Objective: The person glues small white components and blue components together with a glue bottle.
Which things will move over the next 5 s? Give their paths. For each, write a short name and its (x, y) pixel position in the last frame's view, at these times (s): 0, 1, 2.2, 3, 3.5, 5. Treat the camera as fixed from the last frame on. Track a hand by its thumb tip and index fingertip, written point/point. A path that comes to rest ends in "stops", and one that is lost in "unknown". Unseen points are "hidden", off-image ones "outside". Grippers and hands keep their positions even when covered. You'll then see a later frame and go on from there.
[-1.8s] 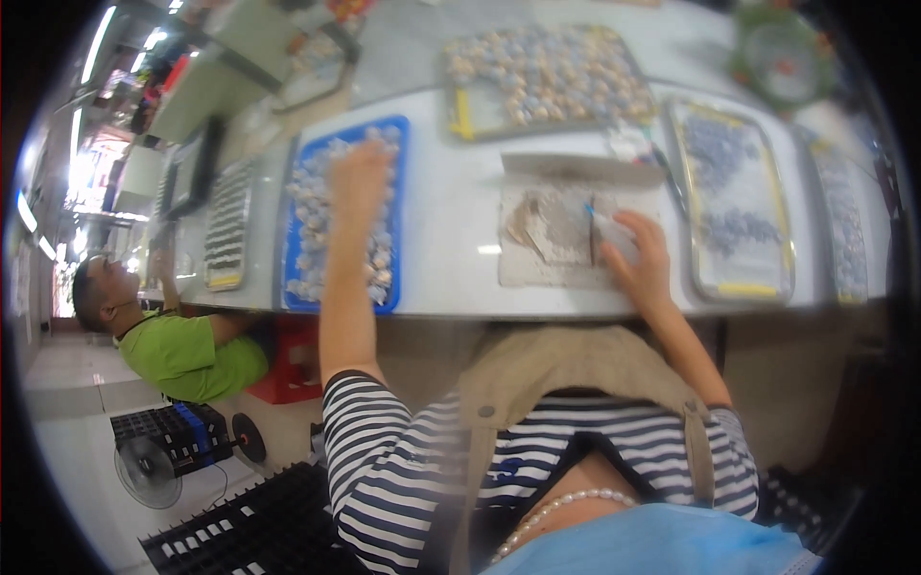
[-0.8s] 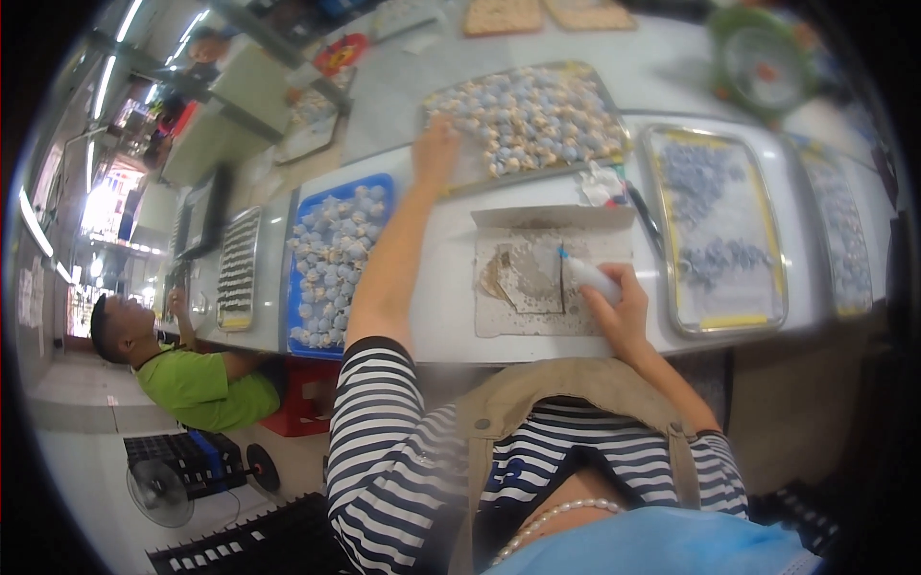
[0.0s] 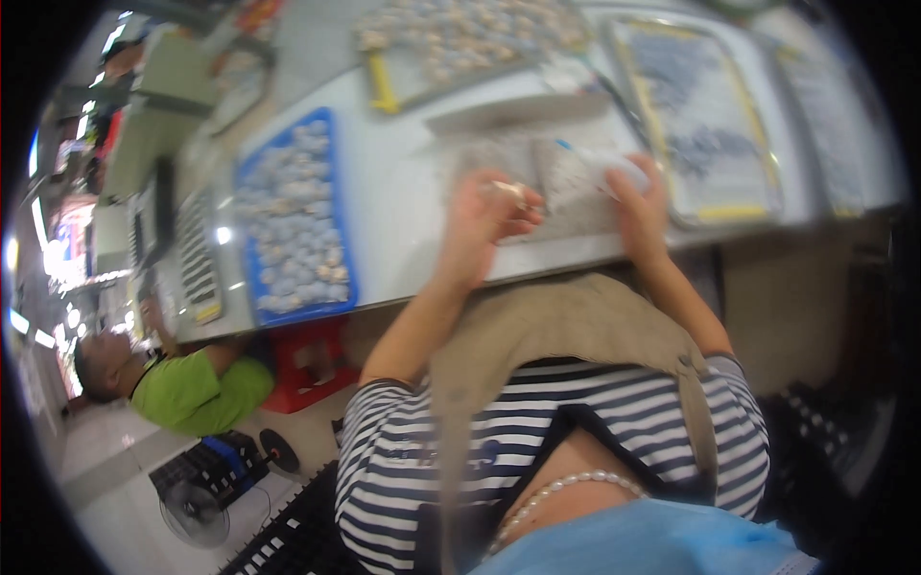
white glue bottle with blue tip: (616, 171) (643, 216) (627, 225) (633, 209) (556, 176) (556, 176)
small white and blue figurine piece: (507, 193) (534, 219) (529, 221) (522, 216) (563, 226) (550, 212)
small pale blue component: hidden hidden hidden hidden (675, 181) (556, 212)
left hand: (514, 196)/(511, 177) (541, 233)/(534, 201) (534, 234)/(527, 204) (526, 225)/(519, 198) (554, 231)/(564, 205) (558, 229)/(553, 193)
right hand: (611, 171)/(614, 161) (629, 215)/(650, 194) (603, 225)/(630, 206) (611, 204)/(633, 188) (654, 164)/(657, 158) (578, 223)/(574, 212)

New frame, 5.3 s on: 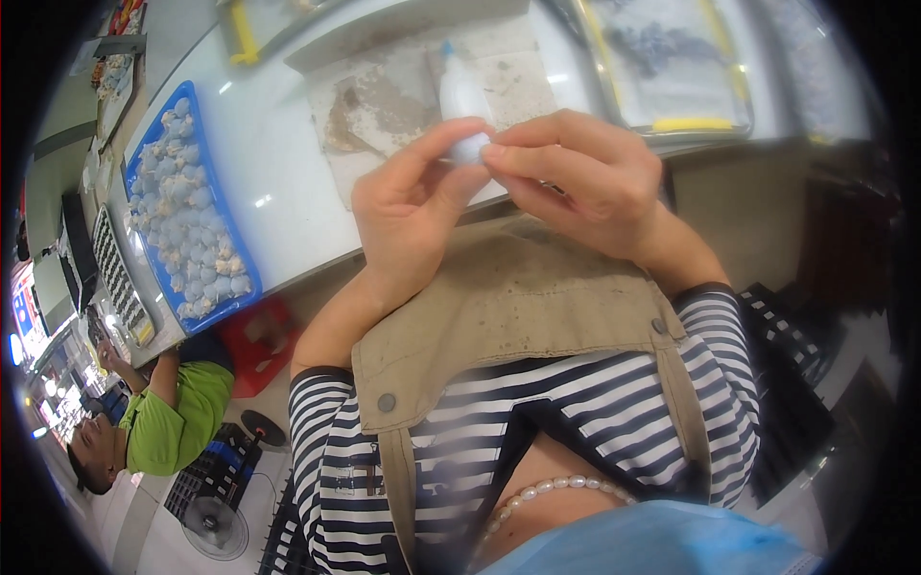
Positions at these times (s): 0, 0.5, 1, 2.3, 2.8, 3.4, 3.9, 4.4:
white glue bottle with blue tip: (460, 91) (460, 91) (460, 91) (490, 75) (534, 48) (553, 140) (529, 144) (546, 142)
small white and blue figurine piece: (468, 149) (482, 159) (496, 180) hidden hidden hidden hidden hidden
small pale blue component: (476, 148) (491, 158) (504, 180) hidden hidden hidden hidden hidden
small white and blue figurine piece: hidden hidden hidden hidden (363, 119) (420, 149) (415, 153) (423, 153)
left hand: (480, 170)/(475, 124) (489, 182)/(483, 121) (508, 214)/(502, 152) outside (368, 123)/(373, 99) (434, 167)/(424, 131) (431, 171)/(414, 132) (430, 168)/(412, 135)
right hand: (514, 160)/(502, 147) (511, 160)/(504, 94) (503, 205)/(462, 137) (498, 104)/(501, 54) (534, 59)/(548, 40) (543, 145)/(572, 111) (512, 149)/(546, 121) (521, 151)/(564, 122)

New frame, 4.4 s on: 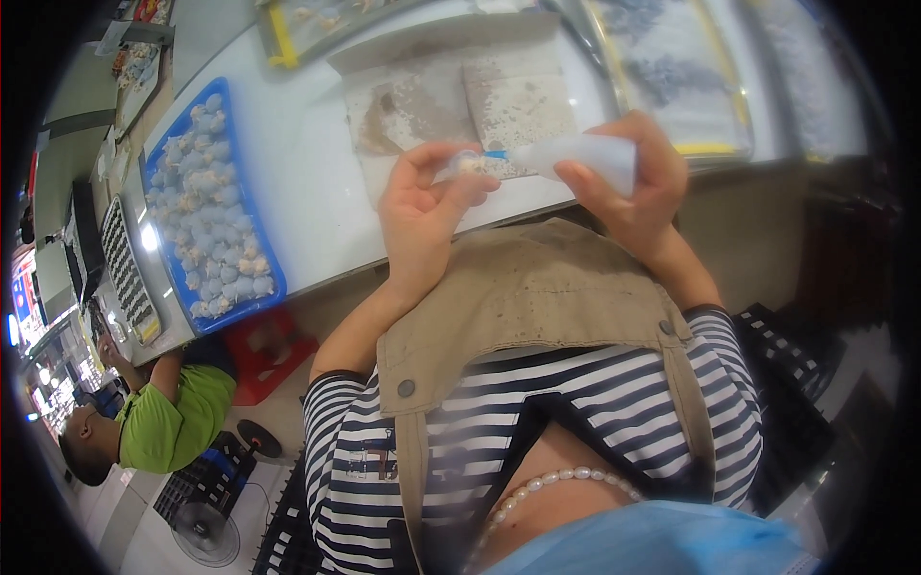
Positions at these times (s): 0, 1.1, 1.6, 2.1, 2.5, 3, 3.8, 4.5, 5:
white glue bottle with blue tip: (583, 160) (516, 90) stops
small white and blue figurine piece: (468, 164) (510, 173) (534, 153) (506, 157) (489, 162) (509, 179) (536, 182) (522, 166) (497, 161)
small pale blue component: hidden hidden (619, 79) (517, 155) (496, 161) (517, 178) (543, 183) (530, 167) (502, 160)
left hand: (474, 178)/(457, 148) (498, 178)/(501, 147) (539, 172)/(533, 133) (519, 179)/(510, 130) (501, 184)/(494, 141) (513, 201)/(519, 158) (539, 211)/(539, 160) (530, 193)/(524, 144) (499, 172)/(493, 134)
right hand: (559, 167)/(596, 143) (650, 69)/(660, 52) (637, 82)/(642, 71) (539, 174)/(542, 155) (524, 182)/(524, 172) (551, 188)/(546, 179) (560, 202)/(517, 139) (555, 174)/(502, 123) (506, 179)/(459, 135)

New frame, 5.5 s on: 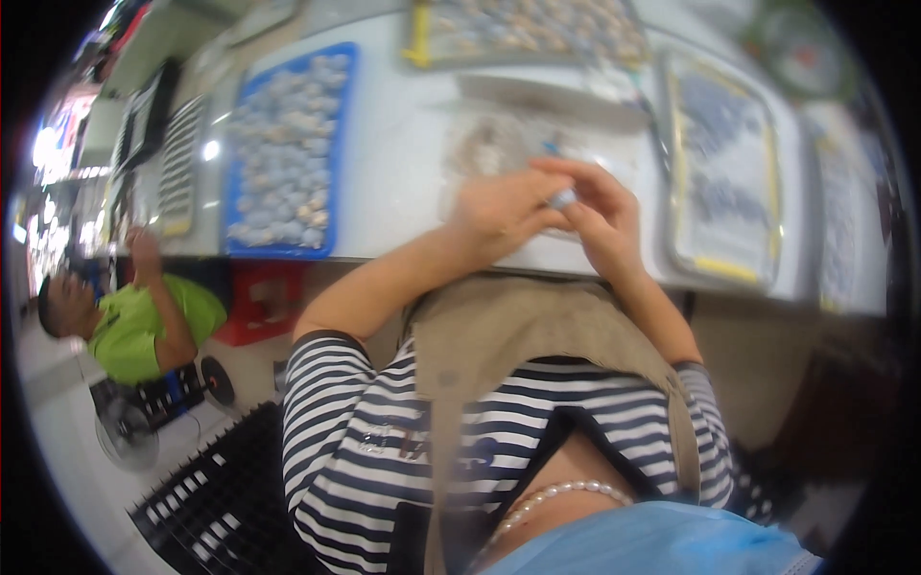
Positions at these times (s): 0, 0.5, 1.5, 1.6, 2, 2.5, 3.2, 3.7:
white glue bottle with blue tip: (578, 158) (578, 158) (630, 182) (632, 190) (636, 236) (614, 245) (625, 242) (625, 198)
small white and blue figurine piece: hidden hidden (503, 183) (524, 205) (531, 204) (522, 217) (535, 217) (521, 208)
left hand: (550, 208)/(553, 177) (304, 106)/(293, 87) (506, 176)/(520, 160) (526, 205)/(536, 187) (537, 218)/(540, 189) (533, 236)/(530, 199) (542, 234)/(537, 200) (524, 223)/(523, 193)
right hand: (568, 206)/(552, 162) (608, 191)/(608, 179) (632, 192)/(633, 177) (640, 193)/(640, 179) (636, 230)/(649, 218) (590, 242)/(627, 232) (609, 239)/(639, 231) (625, 188)/(633, 183)

